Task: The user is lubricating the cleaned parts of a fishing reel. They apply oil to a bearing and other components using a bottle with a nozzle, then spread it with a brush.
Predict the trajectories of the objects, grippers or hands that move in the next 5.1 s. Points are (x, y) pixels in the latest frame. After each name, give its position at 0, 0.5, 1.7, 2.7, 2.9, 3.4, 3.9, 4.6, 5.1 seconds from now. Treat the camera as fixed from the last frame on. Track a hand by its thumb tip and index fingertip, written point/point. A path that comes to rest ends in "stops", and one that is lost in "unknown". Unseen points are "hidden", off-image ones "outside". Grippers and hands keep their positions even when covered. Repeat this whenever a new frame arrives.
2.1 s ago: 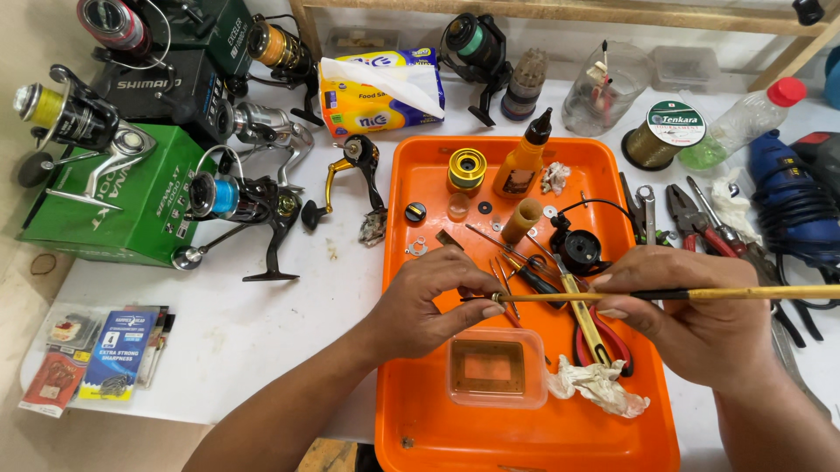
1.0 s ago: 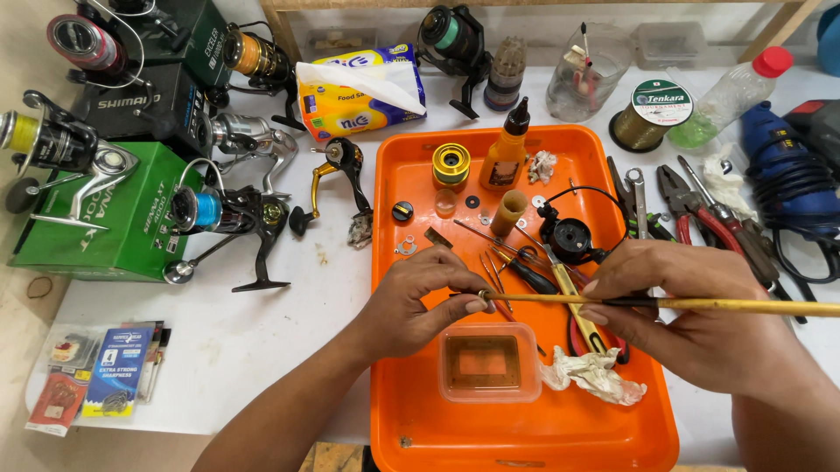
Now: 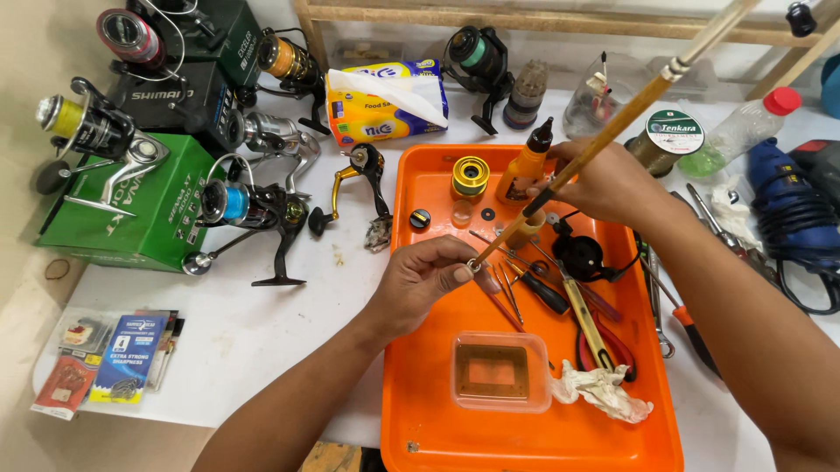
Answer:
long wooden paintbrush: (558, 184) (538, 166) (522, 139) (515, 144) (511, 147) (516, 144) (515, 147) (532, 163) (606, 180)
orange oil bottle with black nozzle: (526, 165) (563, 162) (541, 213) (544, 210) (544, 211) (541, 213) (596, 165) (551, 170) (547, 175)
left hand: (481, 273)/(490, 260) (463, 270)/(474, 260) (459, 261)/(468, 252) (458, 265)/(472, 254) (458, 265)/(472, 253) (457, 267)/(469, 252) (459, 267)/(474, 256) (463, 270)/(472, 256) (474, 281)/(485, 270)
right hand: (533, 190)/(543, 162) (555, 184)/(566, 155) (567, 194)/(560, 190) (582, 185)/(573, 186) (574, 184)/(571, 185) (572, 187)/(564, 185) (593, 190)/(600, 144) (534, 199)/(550, 178) (573, 287)/(572, 238)

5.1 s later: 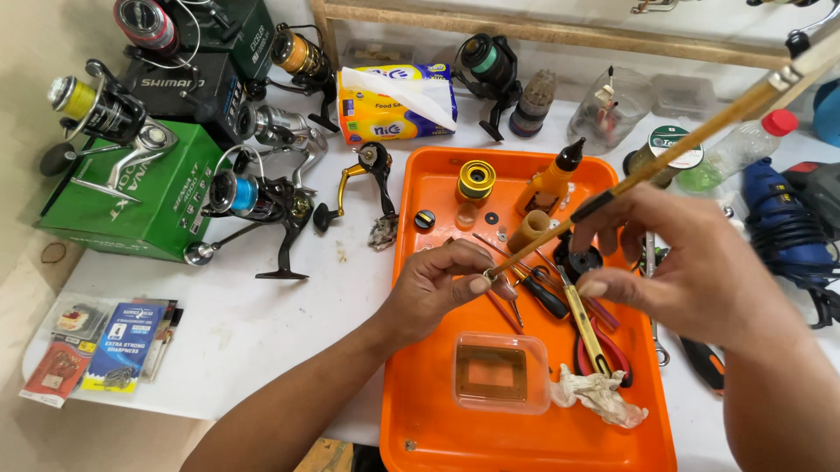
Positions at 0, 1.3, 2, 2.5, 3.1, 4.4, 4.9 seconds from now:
long wooden paintbrush: (617, 190) (667, 308) (665, 318) (646, 307) (664, 299) (663, 292) (626, 277)
small metal bearing: (490, 275) (519, 321) (516, 317) (520, 321) (512, 307) (505, 298) (511, 303)
left hand: (483, 282)/(494, 273) (521, 330)/(525, 318) (522, 325)/(519, 318) (523, 331)/(523, 319) (514, 312)/(513, 307) (508, 305)/(502, 297) (512, 311)/(512, 302)
right hand: (582, 292)/(580, 245) (567, 316)/(635, 325) (576, 321)/(583, 326) (557, 326)/(598, 321) (610, 326)/(625, 309) (624, 277)/(672, 307) (580, 294)/(609, 288)

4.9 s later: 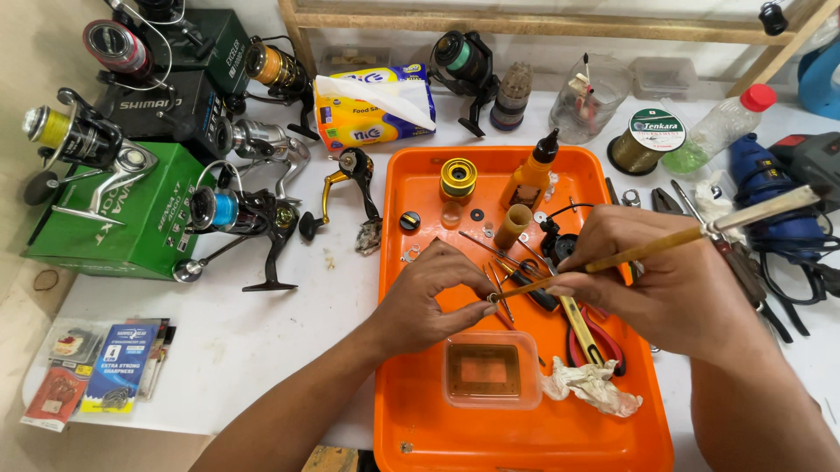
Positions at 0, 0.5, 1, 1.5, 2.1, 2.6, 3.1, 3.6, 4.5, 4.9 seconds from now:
long wooden paintbrush: (597, 265) (588, 276) (622, 273) (619, 279) (617, 269) (617, 280) (598, 264) (596, 256) (615, 260) (610, 263)
small metal bearing: (492, 298) (493, 301) (485, 295) (476, 291) (482, 294) (491, 307) (487, 301) (490, 297) (487, 294) (483, 295)
left hand: (494, 306)/(493, 297) (497, 310)/(494, 298) (488, 303)/(487, 295) (479, 296)/(476, 289) (484, 301)/(486, 292) (491, 312)/(495, 304) (489, 309)/(488, 300) (491, 306)/(492, 296) (488, 302)/(487, 293) (486, 303)/(484, 295)
right hand: (553, 285)/(581, 278) (534, 283)/(591, 292) (553, 275)/(598, 295) (567, 293)/(578, 290) (558, 284)/(585, 284) (547, 280)/(611, 289) (544, 289)/(563, 288) (548, 277)/(530, 235) (565, 266)/(640, 276) (561, 271)/(610, 288)

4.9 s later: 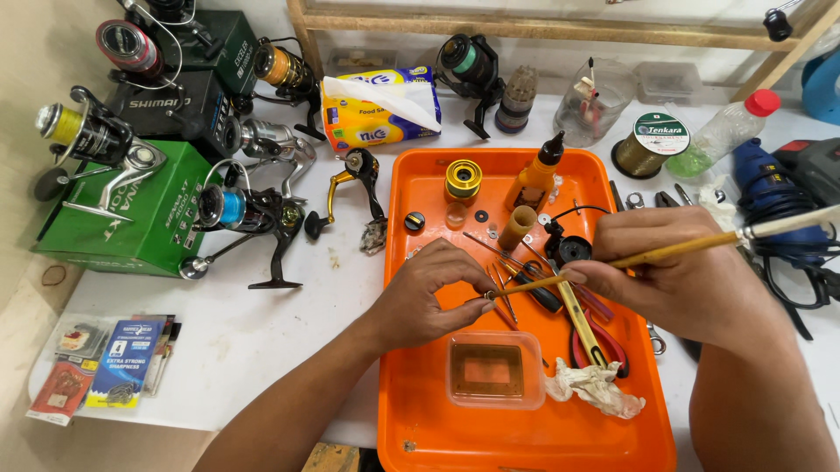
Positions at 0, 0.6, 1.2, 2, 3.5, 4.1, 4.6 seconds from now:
long wooden paintbrush: (617, 264) (618, 265) (648, 259) (620, 276) (590, 294) (586, 287) (585, 294)
left hand: (492, 302)/(490, 295) (491, 301)/(492, 295) (486, 295)/(485, 289) (493, 302)/(493, 291) (454, 285)/(481, 275) (461, 283)/(479, 283) (460, 285)/(479, 286)
right hand: (568, 270)/(616, 288) (577, 266)/(629, 283) (619, 250)/(671, 276) (574, 280)/(601, 287) (527, 284)/(545, 287) (534, 288)/(543, 286) (549, 299)/(537, 287)

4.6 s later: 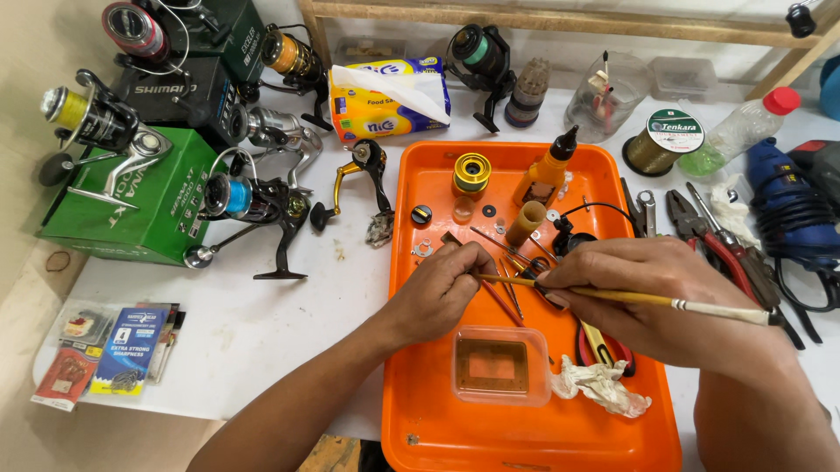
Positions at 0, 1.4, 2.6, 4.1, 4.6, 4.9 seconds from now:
long wooden paintbrush: (597, 292) (601, 301) (629, 256) (666, 215) (697, 211) (708, 217)
small metal bearing: hidden hidden hidden (476, 278) (487, 282) (494, 285)
left hand: (467, 280)/(486, 281) (472, 281)/(470, 301) (497, 299)/(510, 305) (473, 290)/(501, 256) (486, 288)/(500, 270) (492, 295)/(487, 282)
right hand: (560, 297)/(548, 284) (580, 312)/(565, 294) (629, 245)/(620, 245) (677, 197)/(652, 206) (724, 191)/(687, 202) (733, 195)/(695, 205)

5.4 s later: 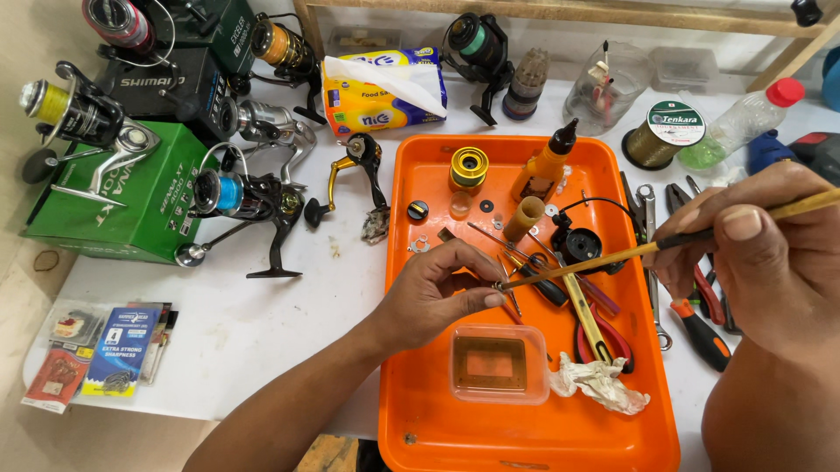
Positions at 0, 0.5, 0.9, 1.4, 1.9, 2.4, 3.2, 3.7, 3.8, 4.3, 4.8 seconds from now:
long wooden paintbrush: (709, 233) (702, 239) (692, 241) (766, 230) (579, 230) (546, 257) (551, 255) (538, 271) (537, 273) (526, 269) (546, 258)
small metal bearing: (500, 287) (506, 297) (509, 314) (497, 295) (487, 277) (491, 271) (498, 263) hidden hidden hidden (500, 279)
left hand: (497, 299)/(492, 279) (503, 309)/(498, 289) (510, 320)/(502, 316) (504, 314)/(504, 313) (489, 286)/(480, 287) (482, 293)/(508, 282) (489, 274)/(489, 255) (484, 269)/(485, 260) (485, 271)/(486, 262) (485, 268)/(489, 261) (498, 281)/(504, 264)
right hand: (734, 214)/(696, 216) (723, 221)/(687, 221) (715, 225)/(679, 225) outside/(799, 211) (534, 263)/(536, 257) (501, 280)/(497, 277) (508, 272)/(505, 261) (508, 270)/(498, 257) (508, 271)/(495, 256) (503, 271)/(503, 266) (511, 277)/(506, 283)

